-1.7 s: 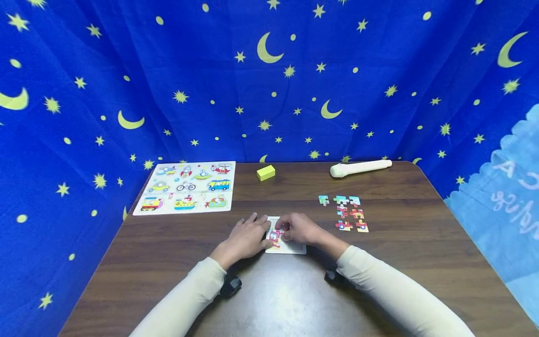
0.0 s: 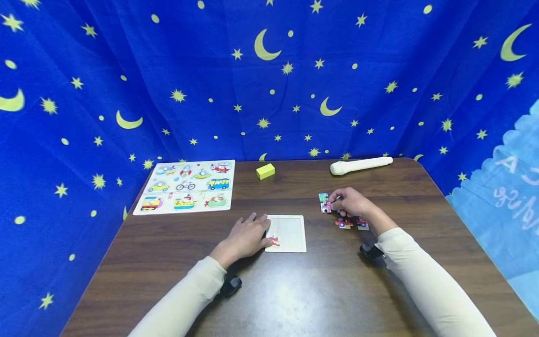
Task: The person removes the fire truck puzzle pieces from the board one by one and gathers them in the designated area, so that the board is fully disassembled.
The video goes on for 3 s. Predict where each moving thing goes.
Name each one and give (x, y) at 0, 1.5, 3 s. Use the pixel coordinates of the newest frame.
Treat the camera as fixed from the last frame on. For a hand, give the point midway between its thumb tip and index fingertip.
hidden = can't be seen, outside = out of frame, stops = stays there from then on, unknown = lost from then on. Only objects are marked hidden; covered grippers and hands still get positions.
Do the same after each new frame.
right hand: (329, 206) (274, 243) unknown

